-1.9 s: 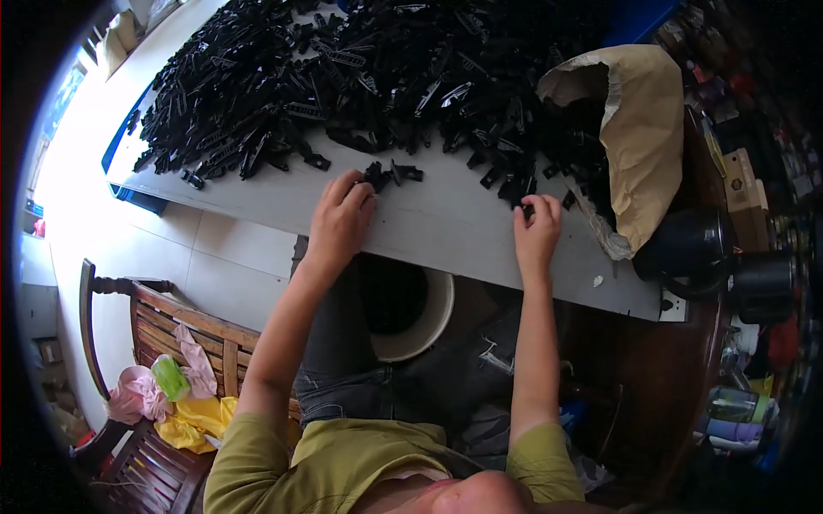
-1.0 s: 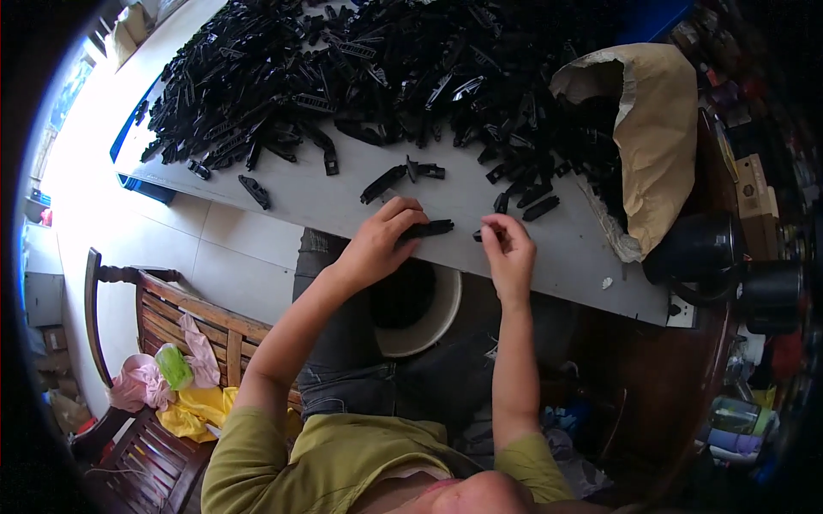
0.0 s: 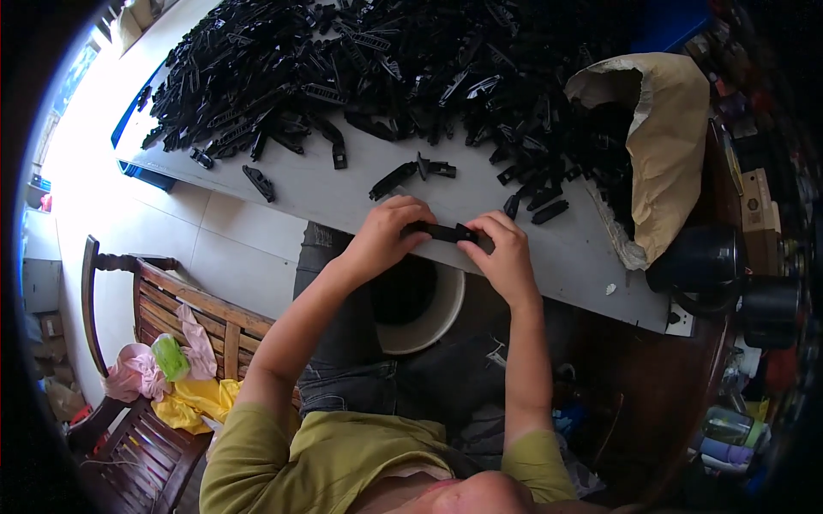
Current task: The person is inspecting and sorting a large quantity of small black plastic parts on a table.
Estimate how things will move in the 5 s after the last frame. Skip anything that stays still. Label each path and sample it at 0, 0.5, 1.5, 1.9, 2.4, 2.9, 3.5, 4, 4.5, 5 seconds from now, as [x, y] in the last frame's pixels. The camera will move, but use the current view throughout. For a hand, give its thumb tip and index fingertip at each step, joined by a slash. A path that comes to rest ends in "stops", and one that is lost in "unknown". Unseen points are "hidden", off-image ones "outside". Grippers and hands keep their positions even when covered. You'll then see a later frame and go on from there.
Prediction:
long black plastic clip part: [392, 180] [392, 180] [410, 206] [419, 224] [413, 225] hidden hidden hidden hidden hidden
short black plastic clip part: [441, 168] [441, 168] [470, 232] [455, 226] [461, 231] hidden hidden hidden hidden hidden
short black plastic clip part: hidden hidden [407, 149] [407, 149] [407, 149] [407, 149] [434, 194] [473, 213] [450, 232] [434, 233]
long black plastic clip part: [259, 182] [259, 182] [259, 182] [259, 182] [259, 182] [259, 182] [287, 196] [401, 206] [409, 227] [402, 227]
left hand: [423, 240]/[432, 220] [418, 246]/[428, 227] [399, 209]/[404, 193] [405, 236]/[419, 215] [406, 233]/[415, 219] [343, 180]/[357, 160] [305, 203]/[294, 184] [385, 209]/[394, 191] [396, 235]/[404, 214] [405, 239]/[410, 221]
right hand: [464, 243]/[471, 224] [442, 259]/[448, 238] [462, 234]/[478, 223] [453, 233]/[459, 213] [450, 239]/[450, 216] [415, 217]/[417, 190] [432, 195]/[431, 184] [463, 215]/[468, 192] [443, 239]/[446, 215] [426, 241]/[425, 221]

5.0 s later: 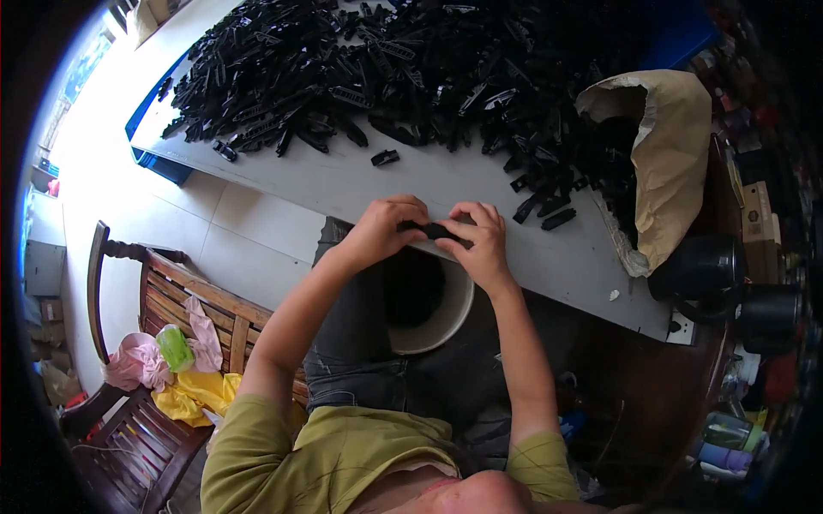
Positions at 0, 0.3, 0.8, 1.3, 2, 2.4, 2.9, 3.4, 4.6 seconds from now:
short black plastic clip part: [385, 158] [385, 158] [428, 182] [462, 227] [449, 240] hidden hidden hidden hidden
long black plastic clip part: [352, 131] [352, 131] [382, 153] [419, 221] [416, 230] hidden hidden hidden hidden
short black plastic clip part: hidden hidden hidden [355, 151] [355, 151] [355, 151] [442, 197] [494, 214] [438, 240]
long black plastic clip part: hidden hidden hidden [312, 141] [312, 141] [328, 151] [349, 164] [408, 177] [411, 234]
long black plastic clip part: hidden hidden hidden hidden hidden hidden [400, 169] [427, 184] [427, 184]
left hand: [421, 240]/[426, 224] [370, 199]/[379, 183] [374, 161]/[384, 145] [408, 226]/[411, 211] [416, 241]/[421, 223] [313, 157]/[325, 120] [388, 201]/[409, 174] [396, 180]/[414, 158] [405, 243]/[415, 225]
right hand: [440, 244]/[440, 225] [431, 251]/[428, 222] [428, 194]/[432, 176] [450, 234]/[456, 215] [438, 244]/[445, 226] [369, 177]/[361, 156] [442, 204]/[438, 187] [483, 220]/[486, 194] [431, 247]/[434, 227]

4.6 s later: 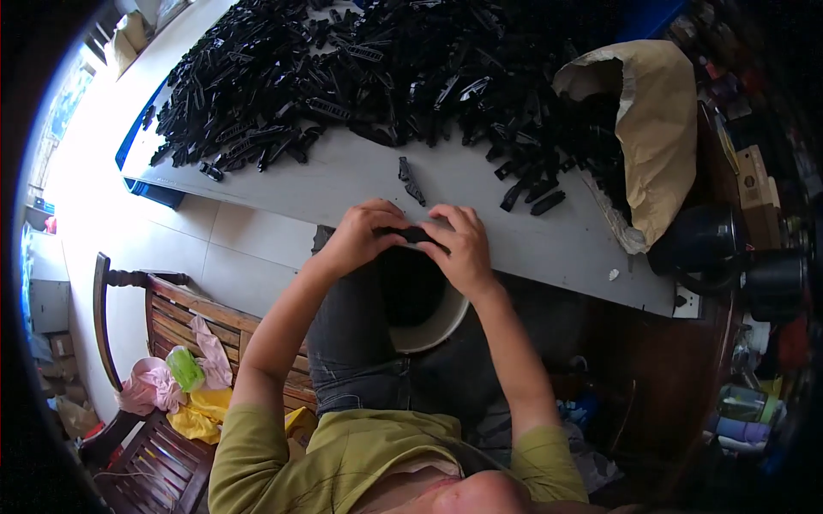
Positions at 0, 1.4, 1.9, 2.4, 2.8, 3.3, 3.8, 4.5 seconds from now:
long black plastic clip part: [410, 181] [424, 193] [415, 211] [418, 215] [428, 214] [435, 214] stops
short black plastic clip part: hidden [488, 218] [462, 224] [450, 224] hidden hidden hidden hidden
left hand: [397, 243]/[404, 224] [409, 195]/[429, 180] [414, 220]/[420, 202] [416, 228]/[422, 209] [423, 223]/[424, 204] [430, 224]/[431, 206] [431, 223]/[433, 205] [425, 207]/[427, 182]
right hand: [422, 244]/[423, 224] [490, 222]/[489, 203] [450, 231]/[452, 208] [434, 231]/[434, 212] [469, 199]/[477, 176] [502, 195]/[503, 167] [499, 198]/[496, 178] [498, 194]/[495, 182]

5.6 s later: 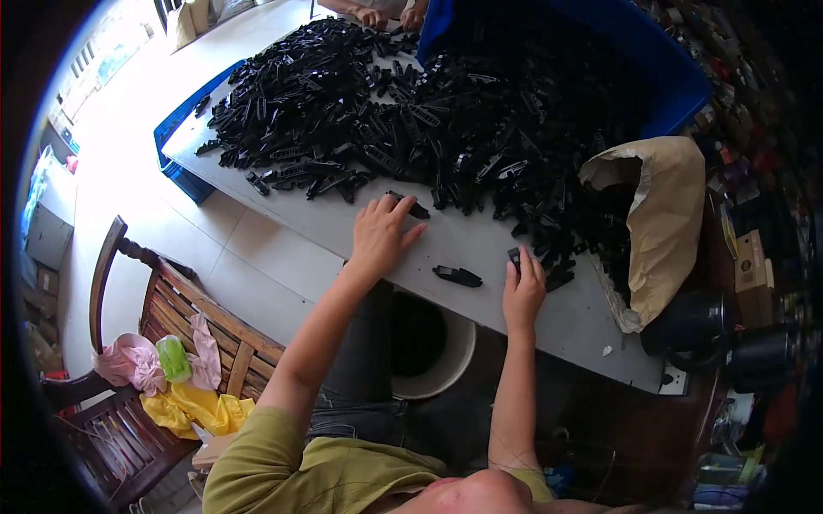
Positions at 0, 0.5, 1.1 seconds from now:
long black plastic clip part: [457, 275] [442, 294] hidden
long black plastic clip part: [409, 206] [445, 268] [440, 272]
short black plastic clip part: [516, 258] [466, 295] [466, 282]
left hand: [416, 226]/[407, 206] [429, 271]/[440, 253] [435, 279]/[444, 261]
right hand: [511, 262]/[522, 244] [459, 296]/[464, 280] [460, 286]/[462, 267]

